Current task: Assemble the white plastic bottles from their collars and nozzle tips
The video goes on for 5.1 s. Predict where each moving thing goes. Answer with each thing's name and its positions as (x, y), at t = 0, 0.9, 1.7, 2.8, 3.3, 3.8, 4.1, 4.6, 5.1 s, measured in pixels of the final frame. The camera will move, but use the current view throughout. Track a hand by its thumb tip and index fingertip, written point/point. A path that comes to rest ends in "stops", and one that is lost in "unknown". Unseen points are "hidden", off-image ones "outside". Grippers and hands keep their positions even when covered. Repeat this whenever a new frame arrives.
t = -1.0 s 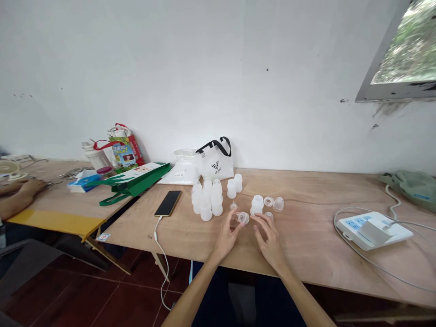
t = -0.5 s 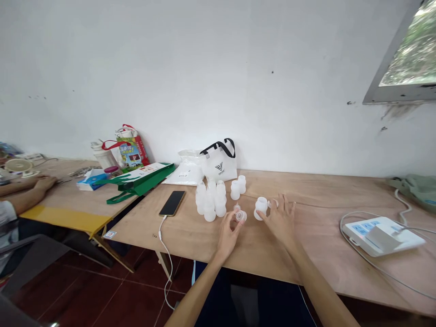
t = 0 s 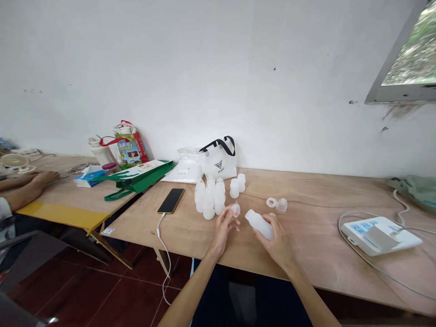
white collar with nozzle tip: (234, 210) (243, 219) stops
left hand: (234, 211)/(236, 206) (245, 220)/(242, 220) (239, 216)/(234, 208) (244, 221)/(239, 208) (241, 217)/(236, 207) (245, 220)/(239, 211) (246, 221)/(243, 215) stops

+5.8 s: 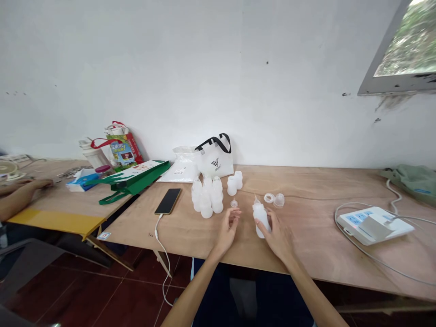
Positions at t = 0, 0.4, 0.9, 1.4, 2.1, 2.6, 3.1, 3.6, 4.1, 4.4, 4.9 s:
white plastic bottle: (261, 222) (266, 217) (262, 227) (261, 232) (221, 214) (194, 211) stops
white collar with nozzle tip: (258, 206) (258, 204) (246, 217) (246, 222) (216, 199) (190, 200) stops
clear dome cap: (249, 217) (238, 218) (238, 214) (238, 218) (214, 193) (189, 198) stops
left hand: (241, 217)/(241, 210) (245, 220)/(244, 212) (244, 217)/(242, 210) (247, 225)/(244, 214) (222, 207)/(214, 195) (196, 204)/(187, 198) (190, 196)/(171, 187) (245, 230)/(249, 224) (245, 230)/(248, 223) stops
right hand: (258, 220)/(262, 213) (260, 220)/(265, 212) (261, 229)/(258, 216) (252, 237)/(256, 232) (259, 221)/(256, 220) (257, 223)/(255, 226) (257, 225)/(254, 227) (256, 229)/(252, 224) stops

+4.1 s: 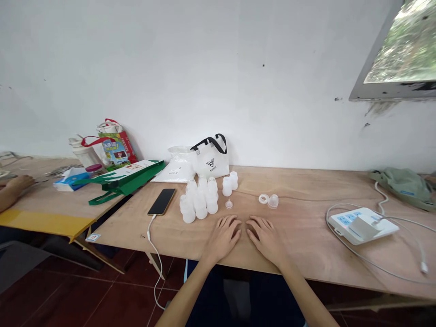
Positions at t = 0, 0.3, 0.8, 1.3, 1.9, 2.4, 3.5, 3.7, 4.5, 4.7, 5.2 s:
pair of white plastic bottles: (230, 183) (230, 183) (230, 183) (230, 183) (230, 183) (230, 185) (252, 223) (251, 222) (246, 217) (247, 217) (245, 214)
clear nozzle tip: (229, 204) (229, 204) (229, 204) (229, 204) (229, 204) (229, 204) (230, 206) (231, 207) (236, 213) (234, 213) (233, 225)
left hand: (239, 231)/(243, 224) (240, 231)/(241, 222) (240, 230)/(241, 222) (240, 230)/(241, 222) (240, 231)/(241, 222) (240, 231)/(240, 222) (230, 207)/(230, 200) (229, 205)/(232, 205) (232, 212)/(235, 210) (232, 210)/(234, 209) (234, 232)/(237, 223)
right hand: (250, 230)/(246, 224) (250, 230)/(246, 224) (250, 230)/(246, 224) (250, 230)/(246, 225) (243, 210)/(236, 195) (235, 189)/(228, 181) (262, 219)/(252, 225) (261, 217)/(251, 222) (257, 214)/(248, 219) (258, 213)/(248, 219) (255, 212)/(248, 216)

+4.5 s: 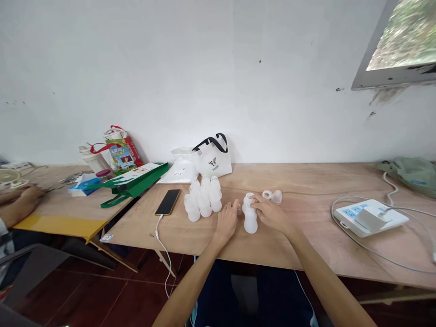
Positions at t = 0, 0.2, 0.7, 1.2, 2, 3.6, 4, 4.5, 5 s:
pair of white plastic bottles: (249, 213) (251, 213) (248, 210) (248, 210) (248, 211) (251, 191) (260, 201) (265, 215) (263, 214)
clear nozzle tip: (239, 210) (238, 210) (237, 221) stops
white collar ring: (267, 194) (267, 194) (267, 194) (267, 196) (267, 195) (250, 223) stops
left hand: (235, 209)/(238, 207) (236, 207)/(237, 206) (238, 228)/(241, 219) (242, 228)/(240, 215) (254, 217)/(254, 204) (259, 197)/(251, 201) (268, 204)/(261, 208) (268, 228)/(267, 217) (269, 223)/(266, 205)
right hand: (260, 210)/(252, 216) (261, 209)/(252, 215) (258, 208)/(251, 212) (271, 203)/(261, 196) (271, 194)/(268, 189) (255, 230)/(251, 230) (276, 234)/(269, 232) (284, 209)/(282, 200) (269, 205)/(269, 198)

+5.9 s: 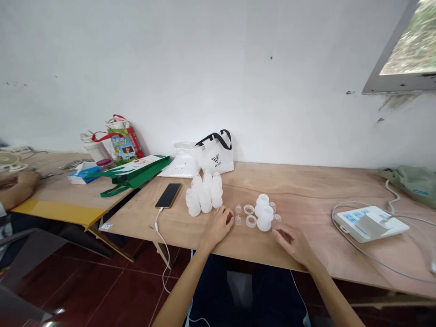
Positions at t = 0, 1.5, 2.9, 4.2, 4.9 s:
clear nozzle tip: (238, 220) (238, 220) (238, 220) (232, 213) (242, 221)
left hand: (232, 218)/(233, 219) (230, 220)/(234, 221) (229, 219)/(234, 215) (228, 212)/(231, 209) (238, 221)/(241, 216)
right hand: (273, 231)/(272, 233) (264, 229)/(263, 233) (288, 219)/(285, 210) (249, 222)/(249, 227) (249, 223)/(246, 223)

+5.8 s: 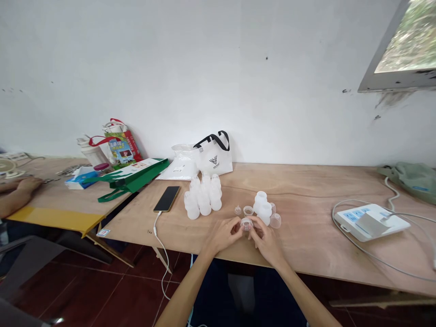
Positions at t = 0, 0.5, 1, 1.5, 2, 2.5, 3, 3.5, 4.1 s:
clear nozzle tip: (246, 225) (246, 226) (247, 227) (247, 230) (246, 228) (245, 227) (247, 228) (243, 218) (242, 213)
white collar ring: (247, 223) (247, 224) (248, 225) (248, 228) (246, 227) (246, 225) (248, 227) (243, 220) (243, 215)
left hand: (244, 227)/(242, 231) (246, 226)/(240, 234) (246, 229)/(238, 235) (245, 226)/(238, 234) (245, 226)/(237, 235) (244, 225)/(237, 234) (246, 227)/(236, 237) (238, 215)/(237, 227) (244, 220)/(242, 214)
right hand: (248, 225)/(244, 221) (248, 226)/(244, 224) (247, 227)/(247, 230) (250, 226)/(249, 232) (248, 226)/(247, 231) (247, 227)/(248, 230) (247, 228)/(249, 232) (248, 227)/(244, 214) (249, 229)/(246, 209)

